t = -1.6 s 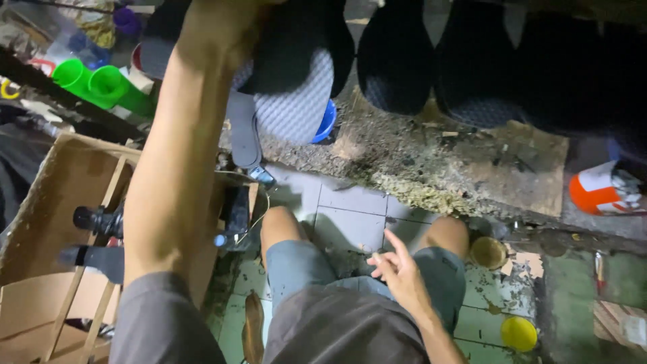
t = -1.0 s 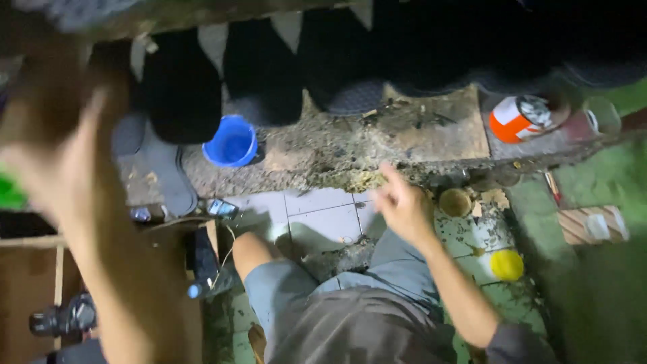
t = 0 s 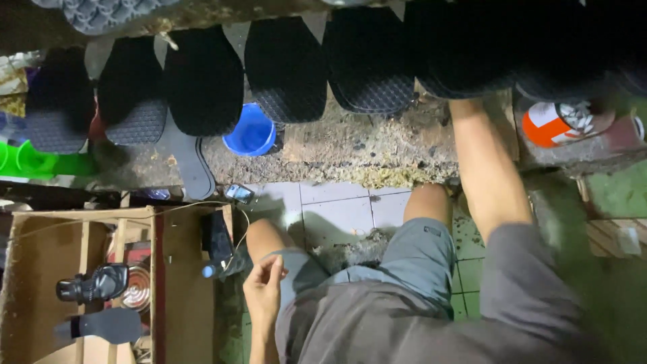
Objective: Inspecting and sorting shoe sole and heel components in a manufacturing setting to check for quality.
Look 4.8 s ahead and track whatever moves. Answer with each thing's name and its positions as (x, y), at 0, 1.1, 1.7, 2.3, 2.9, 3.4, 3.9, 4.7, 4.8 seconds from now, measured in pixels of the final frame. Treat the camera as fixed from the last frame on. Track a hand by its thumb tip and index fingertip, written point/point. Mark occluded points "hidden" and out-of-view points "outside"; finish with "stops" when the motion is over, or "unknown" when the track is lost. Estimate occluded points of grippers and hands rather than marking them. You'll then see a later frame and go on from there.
black heel block with pale green underside: hidden (290, 269) (250, 260) (258, 253) (271, 253) (274, 264) (278, 250) stops
left hand: (279, 261)/(282, 260) (296, 280)/(287, 260) (269, 266)/(234, 264) (280, 262)/(244, 256) (290, 270)/(262, 242) (281, 283)/(281, 243) (257, 239)/(290, 247) (261, 238)/(285, 238) (256, 241)/(283, 237)
right hand: (388, 106)/(410, 115) (265, 153)/(247, 142) (260, 147)/(272, 171) (261, 272)/(251, 234) (277, 283)/(255, 256) (287, 268)/(255, 273) (293, 279)/(262, 259) (306, 299)/(281, 273) (301, 275)/(285, 246)

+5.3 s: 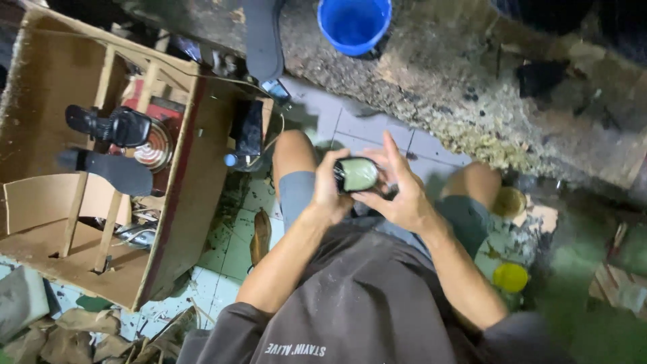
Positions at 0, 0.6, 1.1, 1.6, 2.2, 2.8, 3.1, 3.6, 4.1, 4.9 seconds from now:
black heel block with pale green underside: (356, 174) (416, 179) (460, 186) (434, 194) (428, 192) (413, 189) (412, 188) (410, 187) (403, 174) (366, 142)
black textured shoe sole: (263, 35) (263, 30) (421, 191) (457, 207) (455, 203) (436, 201) (434, 201) (435, 200) (428, 195) (383, 191)
left hand: (352, 146)/(363, 156) (269, 104)/(273, 74) (376, 169)/(376, 158) (420, 192)/(415, 164) (423, 193)/(419, 168) (419, 195)/(414, 179) (419, 192)/(413, 183) (418, 191)/(412, 184) (409, 178)/(403, 171) (365, 184)/(362, 152)
right hand: (354, 197)/(391, 133) (430, 198)/(447, 152) (473, 205)/(495, 157) (420, 202)/(479, 191) (421, 195)/(464, 182) (411, 199)/(445, 181) (409, 199)/(444, 181) (407, 199)/(442, 182) (406, 204)/(443, 176) (395, 196)/(413, 160)

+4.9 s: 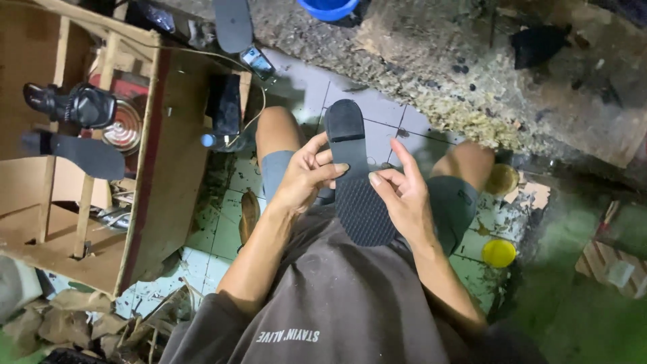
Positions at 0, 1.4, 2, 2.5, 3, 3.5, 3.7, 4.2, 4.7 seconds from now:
black heel block with pale green underside: (345, 121) (340, 164) (346, 168) (341, 170) (337, 136) (339, 127) (338, 127) (325, 126) hidden
black textured shoe sole: (356, 177) (358, 196) (359, 199) (355, 203) (353, 181) (352, 174) (350, 174) (335, 180) outside
left hand: (344, 168)/(341, 132) (344, 177)/(337, 155) (352, 185)/(345, 160) (347, 183)/(341, 163) (325, 142)/(332, 134) (320, 150)/(332, 126) (319, 150)/(327, 129) (315, 171)/(308, 127) outside
right hand: (375, 180)/(395, 141) (365, 162)/(382, 107) (373, 154)/(391, 104) (384, 122)/(402, 74) (358, 190)/(382, 139) (359, 184)/(389, 134) (358, 184)/(388, 135) (362, 183)/(386, 138) (371, 188)/(388, 150)

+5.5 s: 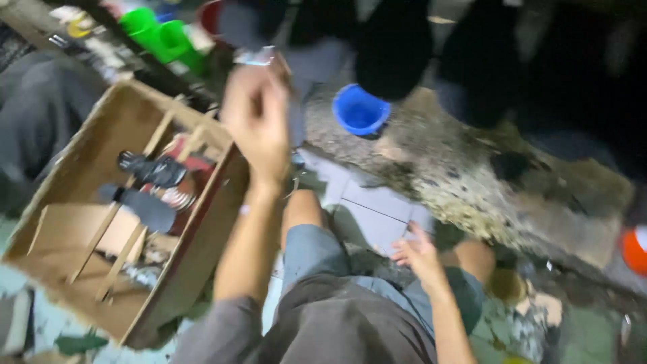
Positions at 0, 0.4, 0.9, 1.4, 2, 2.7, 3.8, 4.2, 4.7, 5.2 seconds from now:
newspaper wrapper with green snacks: hidden hidden hidden hidden outside outside outside (193, 251) (268, 132) (262, 71)
pale green snack ball: hidden hidden hidden hidden hidden hidden outside (231, 262) (284, 158) (269, 100)
left hand: (280, 78)/(287, 76) (326, 265)/(332, 257) (312, 276)/(317, 268) (293, 307)/(298, 295) outside outside outside (188, 254)/(204, 228) (242, 125)/(264, 111) (228, 70)/(247, 61)
right hand: (401, 240)/(410, 222) (438, 206)/(433, 208) (388, 208)/(384, 204) (365, 236)/(382, 241) (257, 283)/(244, 270) outside outside (234, 240)/(223, 188) (303, 132)/(306, 90) (287, 71)/(298, 38)

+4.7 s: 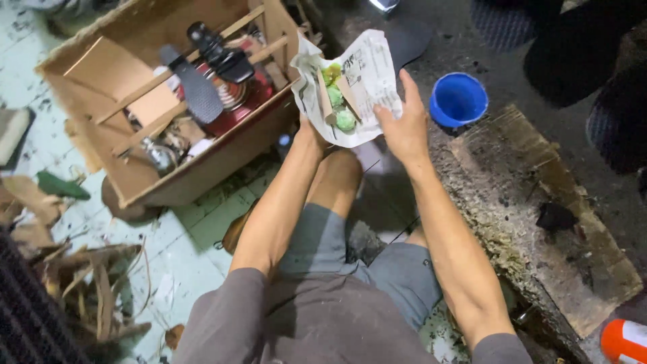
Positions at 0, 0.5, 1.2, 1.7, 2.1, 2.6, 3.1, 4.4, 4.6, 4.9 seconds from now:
blue plastic cup: (458, 100) (458, 100) (458, 100) (458, 100) (449, 92) (455, 104) (316, 86) (265, 77) (266, 79) (275, 86)
newspaper wrapper with green snacks: (346, 89) (362, 28) (356, 6) (350, 8) (350, 18) stops
pale green snack ball: (346, 120) (352, 58) (355, 32) (354, 35) stops
left hand: (321, 69)/(348, 67) (327, 7)/(350, 9) outside (329, 38)/(325, 46) (342, 71)/(326, 64) (326, 201)/(328, 187) (324, 203)/(330, 195) (317, 201)/(322, 192) stops
right hand: (381, 106)/(405, 69) (388, 41)/(416, 14) (391, 26)/(414, 4) (376, 32)/outside (420, 77)/(459, 57) (429, 114)/(487, 97) (297, 118)/(343, 44) (250, 109)/(280, 32) (254, 112)/(283, 35) (263, 120)/(298, 42)

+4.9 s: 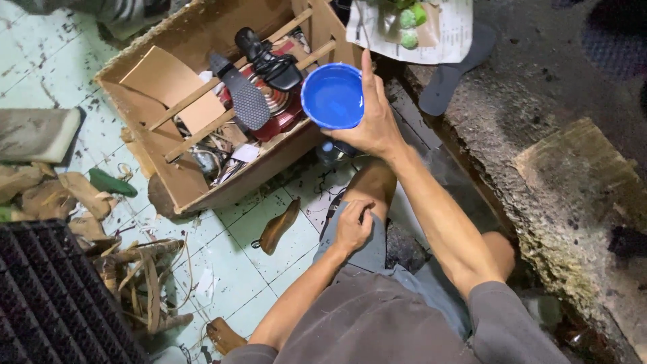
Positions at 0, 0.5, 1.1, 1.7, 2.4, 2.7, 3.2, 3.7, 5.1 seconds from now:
blue plastic cup: (335, 97) (449, 124) (530, 116) stops
pale green snack ball: (408, 39) (408, 39) (408, 39) (408, 39) (413, 26) (425, 61) hidden hidden hidden
left hand: (369, 211)/(373, 204) (370, 208)/(376, 202) (371, 202)/(377, 198) (366, 199)/(370, 195) (364, 197)/(368, 192) (366, 197)/(371, 193) (373, 200)/(377, 195) (413, 216)/(420, 211) (300, 112)/(298, 94)
right hand: (323, 134)/(370, 57) (423, 150)/(503, 93) (490, 112)/(555, 100) (403, 46)/(445, 2) (414, 29)/(443, 5) (441, 58)/(444, 31) (542, 321)/(476, 157) (411, 260)/(428, 229) (421, 262)/(433, 252)

